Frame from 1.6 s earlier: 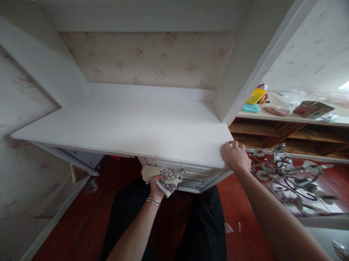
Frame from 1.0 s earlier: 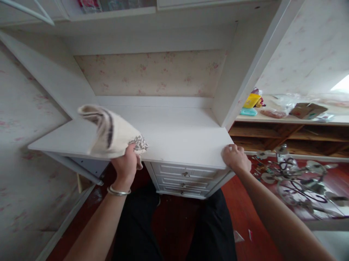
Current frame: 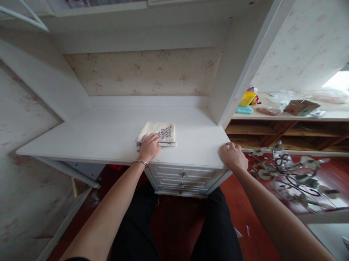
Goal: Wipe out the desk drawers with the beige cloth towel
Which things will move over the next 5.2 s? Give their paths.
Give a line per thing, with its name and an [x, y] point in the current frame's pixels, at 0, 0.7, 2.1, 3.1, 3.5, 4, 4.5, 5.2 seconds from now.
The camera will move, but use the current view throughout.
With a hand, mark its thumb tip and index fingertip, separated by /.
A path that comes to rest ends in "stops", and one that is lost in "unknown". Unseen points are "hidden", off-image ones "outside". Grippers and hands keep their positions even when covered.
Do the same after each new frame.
white-fronted wooden drawer: [183, 173] [183, 173] [183, 173] [183, 173] [183, 173] [183, 173] [183, 175] [187, 196]
left hand: [158, 145]/[162, 137] [154, 147]/[159, 143] [129, 144]/[130, 140] [129, 144]/[130, 140] [129, 144]/[130, 140] [129, 144]/[130, 140] [131, 144]/[130, 140] [170, 206]/[174, 200]
right hand: [225, 145]/[226, 145] [226, 145]/[226, 145] [225, 147]/[227, 146] [224, 146]/[227, 146] [222, 159]/[220, 156] [180, 183]/[179, 175] [182, 177]/[180, 179] [184, 222]/[179, 223]

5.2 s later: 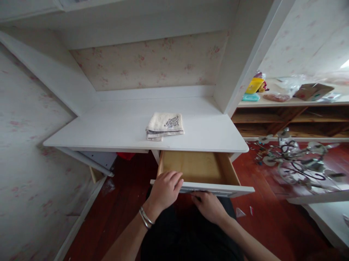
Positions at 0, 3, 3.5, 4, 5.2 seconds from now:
beige patterned cloth towel: [165, 125] [182, 168] [188, 168] [208, 173] [180, 197]
white-fronted wooden drawer: [197, 173] hidden [199, 199] [201, 200] [196, 196]
right hand: [194, 196]/[189, 198] [169, 180]/[167, 168] [185, 181]/[175, 168] [208, 185]/[204, 177] [173, 212]/[170, 200]

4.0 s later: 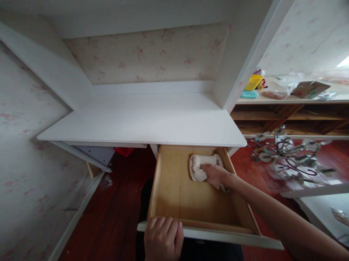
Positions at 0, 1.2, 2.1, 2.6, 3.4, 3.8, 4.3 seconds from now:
beige patterned cloth towel: [206, 167] [178, 190] [190, 161] [203, 160] [199, 190] [176, 192] [178, 159]
right hand: [207, 179]/[202, 171] [171, 205]/[168, 193] [184, 170]/[180, 159] [203, 171]/[199, 161] [195, 209]/[195, 201] [168, 208]/[169, 196] [168, 170]/[167, 159]

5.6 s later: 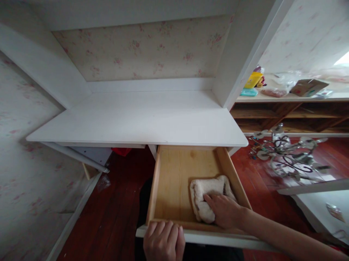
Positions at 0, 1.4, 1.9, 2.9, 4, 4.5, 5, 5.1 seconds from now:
beige patterned cloth towel: [210, 196] [177, 160] [191, 159] [210, 195] [177, 164] [189, 161] [205, 161] [207, 171]
right hand: [218, 218]/[205, 199] [167, 172]/[166, 160] [183, 169]/[181, 160] [217, 213]/[206, 204] [166, 175]/[164, 164] [180, 170]/[178, 161] [203, 172]/[200, 164] [206, 182]/[201, 172]

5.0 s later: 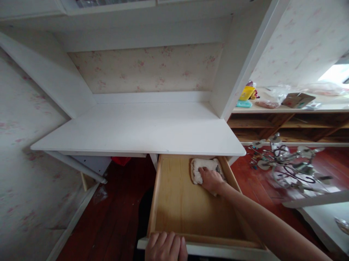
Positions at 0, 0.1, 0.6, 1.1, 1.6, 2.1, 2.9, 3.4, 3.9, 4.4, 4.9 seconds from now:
beige patterned cloth towel: [206, 170] [208, 181] [210, 204] [176, 206] [164, 213] [164, 193] [183, 181] [196, 173] [213, 174] [227, 217] [185, 223]
left hand: [178, 235]/[179, 247] [178, 235]/[179, 247] [178, 236]/[179, 247] [178, 236]/[178, 247] [179, 237]/[179, 248] [178, 237]/[178, 248] [179, 236]/[179, 248] [179, 237]/[180, 247] [180, 238]/[180, 249] [180, 238]/[180, 247] [176, 241]/[179, 239]
right hand: [204, 182]/[201, 173] [207, 192]/[202, 182] [212, 222]/[201, 207] [171, 230]/[164, 214] [158, 211]/[157, 208] [160, 182]/[159, 179] unknown

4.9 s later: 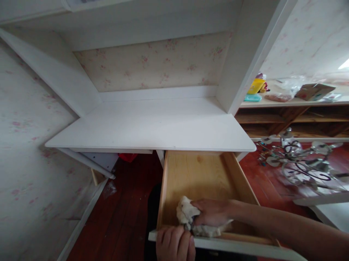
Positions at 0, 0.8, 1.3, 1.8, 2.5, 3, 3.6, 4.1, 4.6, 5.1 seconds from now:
beige patterned cloth towel: [194, 217] [176, 160] [172, 177] [181, 224] [288, 188] [245, 193] [227, 160] [283, 195] [228, 186] [170, 182]
white-fronted wooden drawer: [206, 196] [204, 195] [204, 198] [205, 197] [208, 196] [206, 195] [209, 196] [206, 191] [205, 172] [208, 173]
left hand: [186, 234]/[189, 232] [185, 231]/[188, 233] [180, 240]/[184, 239] unknown
right hand: [196, 227]/[190, 221] [176, 165]/[176, 161] [173, 192]/[162, 184] [196, 235]/[188, 232] [309, 208]/[279, 181] [245, 208]/[231, 198] [224, 165]/[220, 161] [291, 185]/[274, 178] [215, 201]/[206, 186] [159, 183]/[158, 179]

